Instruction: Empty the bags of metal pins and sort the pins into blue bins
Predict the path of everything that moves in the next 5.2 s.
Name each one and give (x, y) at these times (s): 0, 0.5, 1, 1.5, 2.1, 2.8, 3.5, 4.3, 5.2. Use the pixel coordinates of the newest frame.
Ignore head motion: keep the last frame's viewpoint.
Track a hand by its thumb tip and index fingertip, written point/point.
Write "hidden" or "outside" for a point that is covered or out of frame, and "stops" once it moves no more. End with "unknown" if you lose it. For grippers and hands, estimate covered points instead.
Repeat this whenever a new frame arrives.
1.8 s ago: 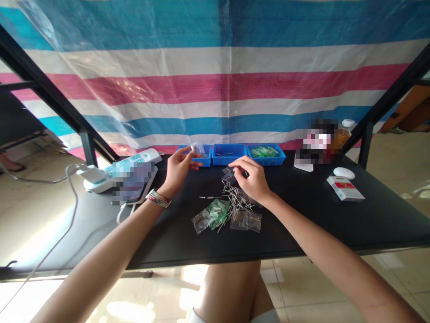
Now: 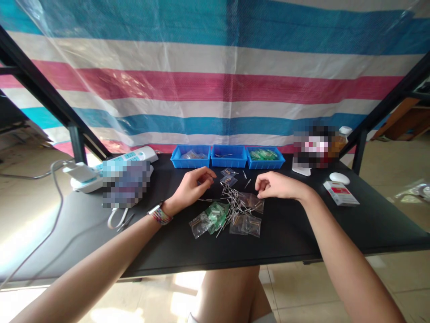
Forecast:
clear bag of brownish pins: (255, 204) (253, 181) (219, 173) (220, 178) (222, 174) (216, 176) (196, 156) hidden hidden
left hand: (212, 180)/(216, 179) (215, 177)/(216, 180) (213, 167)/(220, 187) (221, 179)/(207, 194) (219, 177)/(219, 181) (215, 172)/(213, 175) (190, 157)/(187, 145) (220, 185)/(226, 179) (214, 183)/(227, 175)
right hand: (258, 199)/(258, 194) (253, 181)/(260, 178) (225, 178)/(227, 179) (223, 178)/(225, 178) (228, 176)/(224, 165) (233, 175)/(224, 170) (232, 178)/(229, 178) (226, 173)/(224, 169) (224, 178)/(223, 177)

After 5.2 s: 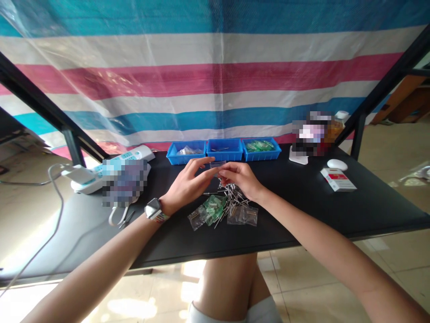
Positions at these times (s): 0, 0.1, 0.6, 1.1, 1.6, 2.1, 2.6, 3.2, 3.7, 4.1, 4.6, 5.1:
small clear bag of pins: (216, 168) (217, 168) (186, 149) hidden hidden hidden hidden hidden hidden hidden hidden hidden
clear zip bag of pins: hidden hidden hidden hidden (247, 192) (224, 172) (216, 179) (216, 173) (177, 148) hidden hidden hidden
small transparent bag of pins: (223, 175) (223, 175) (223, 175) (223, 175) (223, 175) (223, 175) (223, 175) (223, 175) (223, 175) (226, 172) (218, 179) (214, 182)
left hand: (210, 177)/(221, 168) (210, 178)/(219, 172) (194, 148)/(191, 142) (204, 181)/(213, 181) (207, 180)/(212, 179) (215, 191)/(222, 179) (212, 173)/(208, 168) (209, 175)/(212, 174) (174, 147)/(173, 146) (185, 156)/(186, 146) (211, 182)/(216, 178) (215, 178)/(216, 160)
right hand: (218, 171)/(218, 171) (218, 172)/(218, 173) (220, 169)/(217, 178) (230, 178)/(227, 180) (247, 188)/(245, 188) (228, 169)/(235, 168) (220, 183)/(211, 173) (222, 166)/(220, 177) (227, 180)/(225, 178) (233, 171)/(232, 176) (219, 172)/(216, 175) (217, 181)/(211, 182)

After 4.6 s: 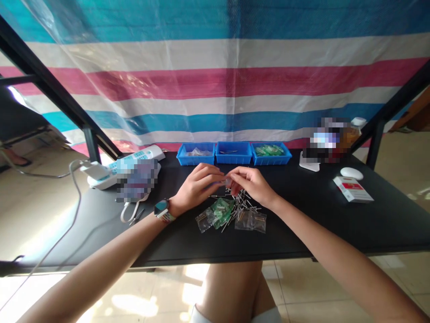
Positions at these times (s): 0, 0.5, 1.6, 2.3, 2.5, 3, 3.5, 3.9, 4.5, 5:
small transparent bag of pins: (228, 182) (225, 185) (191, 149) hidden hidden hidden hidden hidden hidden hidden
green bag of pins: (220, 210) (220, 210) (222, 214) (227, 179) (227, 177) (224, 172) (224, 177) (220, 166) (191, 152) (197, 152)
clear bag of brass-colored pins: (205, 220) (205, 220) (205, 220) (205, 220) (205, 220) (205, 220) (205, 220) (205, 220) (208, 211) (230, 184)
left hand: (221, 185)/(226, 181) (224, 181)/(226, 163) (194, 152)/(189, 143) (195, 159)/(196, 144) (195, 160)/(198, 149) (222, 174)/(216, 182) (215, 178)/(220, 167) (213, 169)/(213, 168) (192, 157)/(194, 149) (212, 178)/(228, 172)
right hand: (228, 175)/(225, 178) (227, 184)/(220, 184) (225, 224)/(213, 215) (230, 178)/(226, 181) (230, 176)/(226, 175) (232, 176)/(227, 162) (227, 176)/(228, 182) (233, 174)/(231, 183) (215, 215)/(216, 216) (226, 175)/(228, 181)

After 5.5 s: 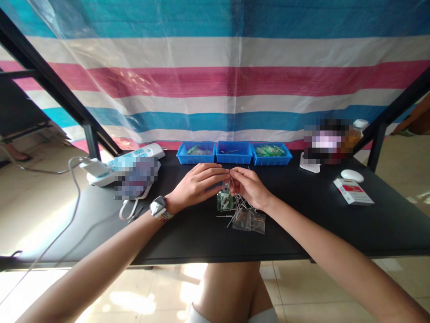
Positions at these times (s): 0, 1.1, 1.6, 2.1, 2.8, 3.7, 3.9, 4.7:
clear bag of brass-colored pins: (229, 182) (226, 176) (204, 158) hidden hidden hidden hidden hidden
green bag of pins: (226, 201) (226, 201) (226, 201) (227, 200) (223, 175) (226, 180) (214, 163) (195, 151)
left hand: (222, 187)/(231, 178) (217, 173)/(220, 165) (209, 162)/(209, 160) (192, 151)/(193, 145) (218, 177)/(219, 176) (216, 183)/(228, 178) (211, 166)/(208, 170) (199, 160)/(199, 148)
right hand: (230, 171)/(229, 177) (225, 176)/(225, 178) (225, 183)/(227, 183) (225, 204)/(223, 203) (232, 171)/(226, 168) (227, 177)/(227, 185) (233, 171)/(227, 181) (258, 221)/(255, 215)

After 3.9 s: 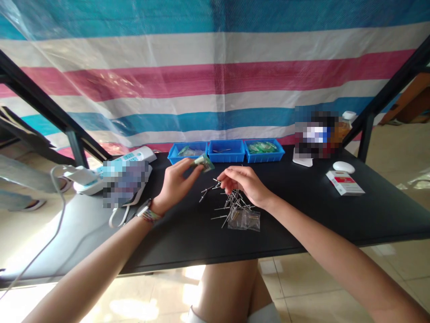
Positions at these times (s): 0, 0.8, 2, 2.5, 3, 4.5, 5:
green bag of pins: (204, 163) (185, 152) (184, 150) (184, 150) (184, 150) (216, 175) (218, 181)
clear bag of copper-colored pins: (252, 220) (251, 219) (215, 175) (216, 168) (205, 160) hidden hidden
left hand: (202, 167)/(199, 171) (190, 161)/(189, 149) (211, 172)/(210, 161) (210, 181)/(219, 173) (201, 160)/(201, 155) (213, 173)/(214, 170) (213, 182)/(218, 177)
right hand: (223, 171)/(218, 181) (251, 219)/(248, 214) (220, 180)/(210, 170) (215, 179)/(216, 164) (219, 174)/(216, 166) (222, 178)/(214, 174) (220, 172)/(216, 164)

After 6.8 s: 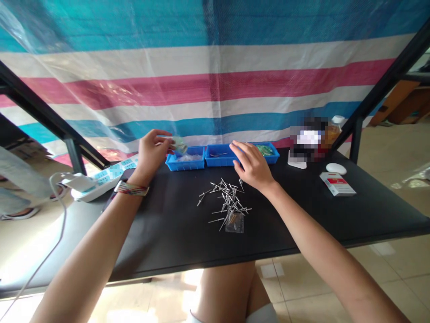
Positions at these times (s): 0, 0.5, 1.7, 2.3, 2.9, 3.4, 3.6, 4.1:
green bag of pins: (178, 145) (221, 170) (221, 176) (216, 178) (244, 146) (253, 152) stops
left hand: (174, 141)/(174, 138) (214, 169)/(214, 161) (211, 184)/(225, 175) (215, 175)/(215, 169) (213, 177)/(216, 175) (216, 182)/(219, 182) (215, 182)/(219, 183) (216, 183)/(219, 186)
right hand: (237, 161)/(226, 147) (225, 167)/(220, 168) (219, 174)/(220, 161) (227, 181)/(206, 172) (247, 152)/(239, 141) (248, 155)/(247, 151) (253, 152)/(251, 143) (251, 153)/(249, 151)

